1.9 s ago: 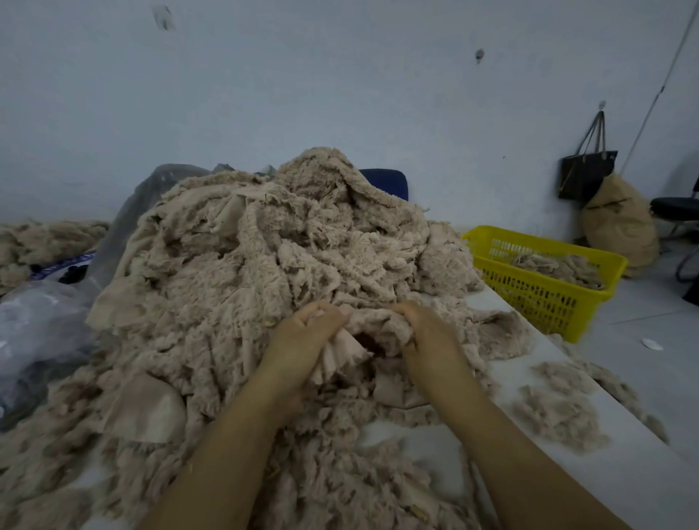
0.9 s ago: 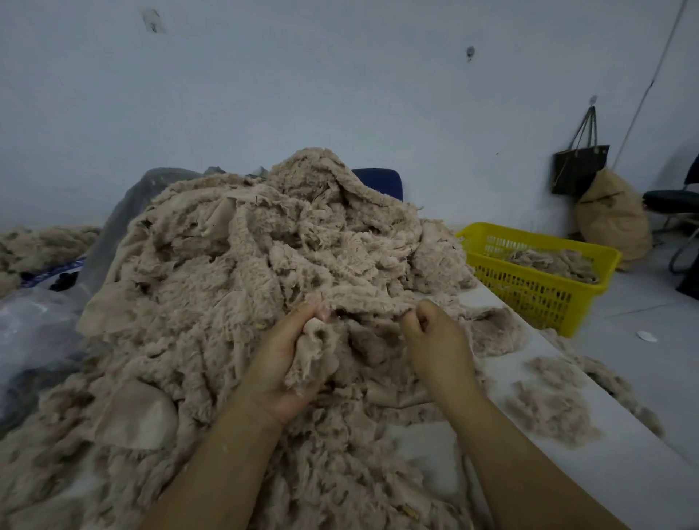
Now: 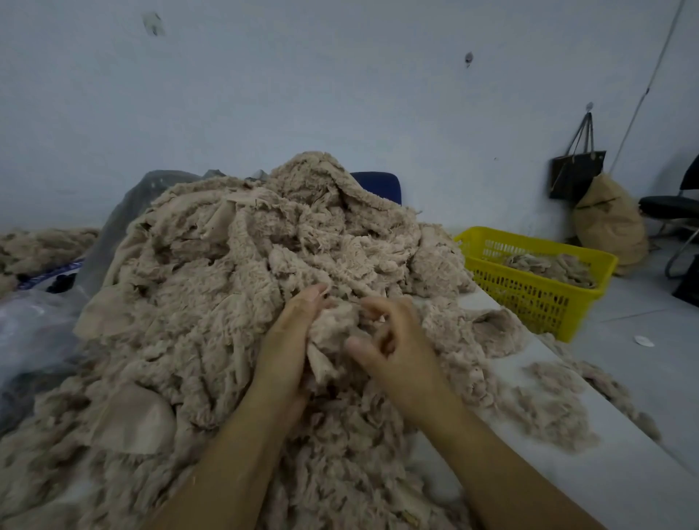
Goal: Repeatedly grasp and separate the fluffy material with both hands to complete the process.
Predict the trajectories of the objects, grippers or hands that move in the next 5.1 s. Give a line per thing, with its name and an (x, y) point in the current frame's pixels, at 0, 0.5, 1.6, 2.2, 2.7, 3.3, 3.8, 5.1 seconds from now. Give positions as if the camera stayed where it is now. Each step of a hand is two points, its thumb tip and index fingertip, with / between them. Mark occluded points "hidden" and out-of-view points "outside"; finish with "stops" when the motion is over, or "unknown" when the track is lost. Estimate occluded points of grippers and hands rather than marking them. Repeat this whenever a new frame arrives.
beige plush fabric scrap: (333, 337) (512, 269) hidden hidden hidden hidden hidden hidden
beige plush fabric piece: hidden hidden (340, 353) (368, 336) (366, 333) (312, 327) (357, 317) (341, 327)
left hand: (315, 288)/(336, 283) (375, 348)/(378, 345) (326, 309)/(348, 312) (358, 320)/(376, 315) (329, 298)/(346, 308) (294, 293)/(329, 289) (371, 315)/(375, 323) (301, 306)/(326, 299)
right hand: (342, 337)/(352, 311) (484, 276)/(446, 282) (345, 354)/(352, 373) (413, 313)/(407, 308) (398, 301)/(389, 314) (412, 290)/(358, 341) (346, 348)/(346, 320) (370, 346)/(376, 355)

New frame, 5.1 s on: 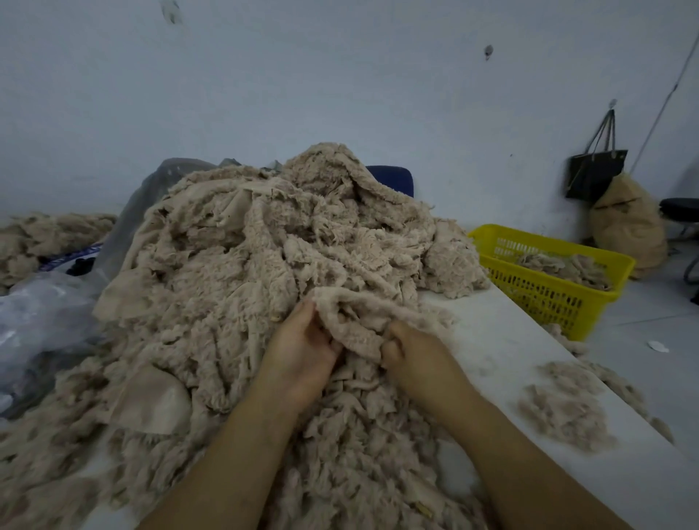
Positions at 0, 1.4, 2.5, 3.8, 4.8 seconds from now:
beige plush fabric piece: (355, 319) (269, 297) (404, 302) (393, 341) (396, 323)
left hand: (316, 297)/(341, 291) (261, 291)/(279, 263) (291, 271)/(351, 276) (379, 322)/(373, 311) (367, 296)/(399, 299)
right hand: (384, 340)/(389, 349) (478, 297)/(456, 299) (413, 292)/(399, 302) (416, 293)/(412, 313) (393, 315)/(386, 310)

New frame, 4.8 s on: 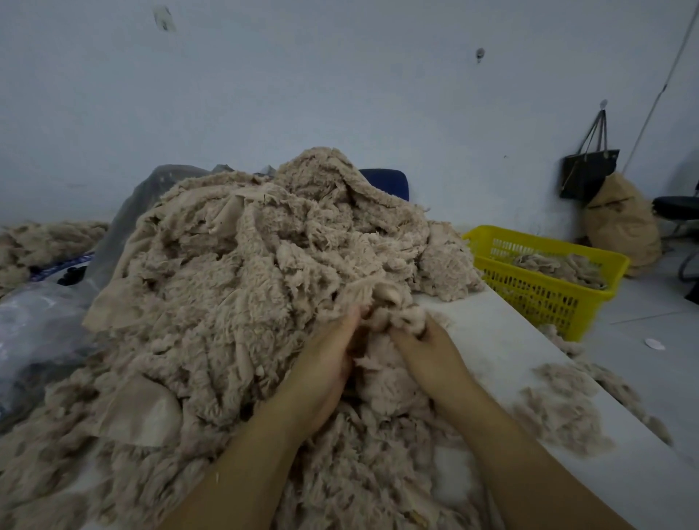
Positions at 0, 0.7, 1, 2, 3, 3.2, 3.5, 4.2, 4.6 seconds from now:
beige plush fabric piece: (384, 328) (474, 276) (488, 306) stops
beige plush fabric piece: hidden hidden (343, 319) (376, 349) (331, 341) (331, 348) (272, 335) (378, 330) hidden
left hand: (358, 300)/(391, 303) (409, 388)/(416, 377) (342, 314)/(349, 307) (378, 316)/(397, 324) (281, 286)/(301, 306) (280, 282)/(301, 292) (243, 286)/(256, 309) (359, 302)/(373, 299) (323, 311)/(331, 300)
right hand: (386, 318)/(379, 314) (475, 273)/(452, 275) (369, 317)/(363, 308) (377, 326)/(364, 314) (382, 313)/(394, 344) (393, 310)/(420, 340) (437, 295)/(458, 322) (364, 323)/(352, 334) (391, 317)/(386, 324)

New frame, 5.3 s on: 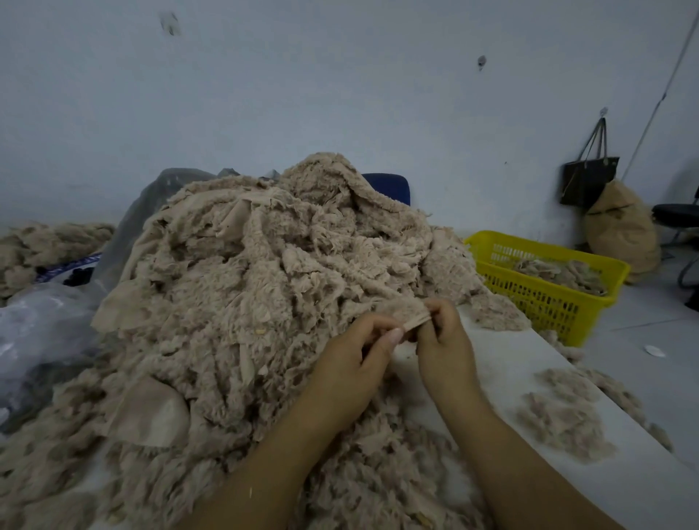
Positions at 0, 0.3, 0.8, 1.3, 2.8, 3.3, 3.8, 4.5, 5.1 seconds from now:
beige plush fabric strip: (402, 315) (432, 305) (395, 337) (373, 333) (383, 361) (392, 333) (401, 304) (353, 315) (400, 329)
left hand: (399, 327)/(409, 330) (361, 309)/(381, 335) (330, 296)/(348, 309) (399, 352)/(411, 369) (365, 355)/(395, 332) unknown
right hand: (417, 311)/(408, 311) (429, 300)/(415, 310) (412, 306)/(415, 342) (377, 323)/(374, 350) (416, 304)/(387, 321) (377, 311)/(364, 333) (420, 298)/(398, 298) (379, 315)/(357, 344) (416, 309)/(396, 320)

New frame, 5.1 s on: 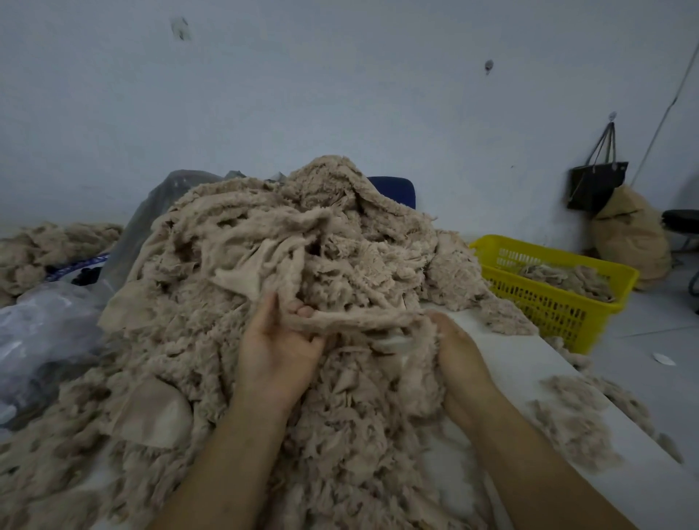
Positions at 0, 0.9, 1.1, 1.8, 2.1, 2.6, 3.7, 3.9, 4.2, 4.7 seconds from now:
beige plush fabric strip: (404, 333) (411, 360) (399, 368) (489, 277) hidden hidden hidden hidden hidden hidden
large beige plush fabric sheet: (268, 246) (268, 246) (268, 246) (268, 246) (286, 261) (301, 289) (347, 323) (342, 319) (311, 308) (326, 304)
left hand: (280, 289)/(288, 296) (314, 286)/(362, 303) (392, 325)/(405, 335) (323, 294)/(324, 294) (298, 301)/(302, 306) (396, 345)/(398, 348) (344, 305)/(357, 312) (309, 291)/(333, 291) (255, 286)/(307, 281) (360, 307)/(385, 310)
right hand: (420, 313)/(400, 324) (412, 303)/(378, 317) (395, 314)/(369, 320) (511, 289)/(453, 288) (419, 307)/(381, 328) (388, 322)/(378, 344) (395, 314)/(379, 342) (402, 302)/(388, 339) (448, 307)/(447, 323) (356, 341)/(341, 338)

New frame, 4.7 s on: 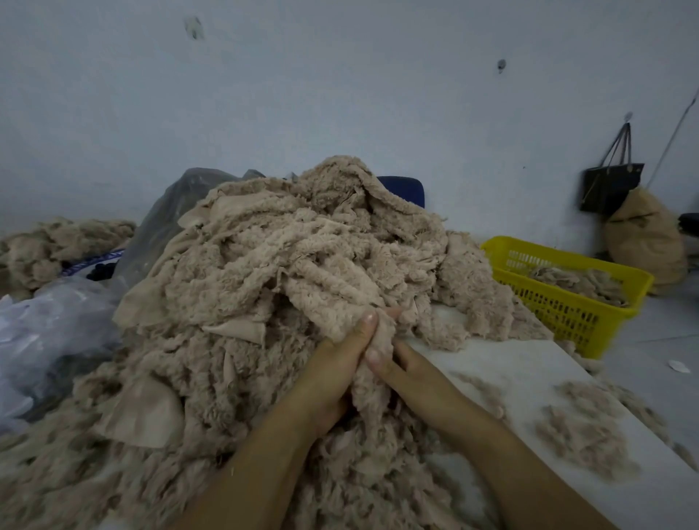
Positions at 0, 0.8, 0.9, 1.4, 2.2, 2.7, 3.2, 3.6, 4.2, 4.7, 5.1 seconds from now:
large beige plush fabric sheet: (344, 306) (353, 312) (354, 314) (346, 320) (346, 304) (338, 319) (358, 327) (354, 315) (378, 327) (406, 329) (377, 319)
left hand: (372, 308)/(397, 311) (388, 319)/(402, 357) (390, 319)/(400, 352) (335, 294)/(347, 294) (370, 307)/(389, 324) (279, 290)/(290, 287) (315, 290)/(345, 291) (365, 310)/(373, 332) (267, 282)/(295, 285) (384, 328)/(386, 350) (359, 310)/(371, 304)
right hand: (368, 342)/(352, 338) (428, 308)/(418, 319) (428, 308)/(415, 320) (370, 349)/(396, 382) (354, 354)/(371, 382) (362, 359)/(375, 387) (412, 316)/(399, 353) (362, 347)/(386, 366) (438, 310)/(416, 311) (440, 303)/(425, 303) (368, 344)/(370, 329)

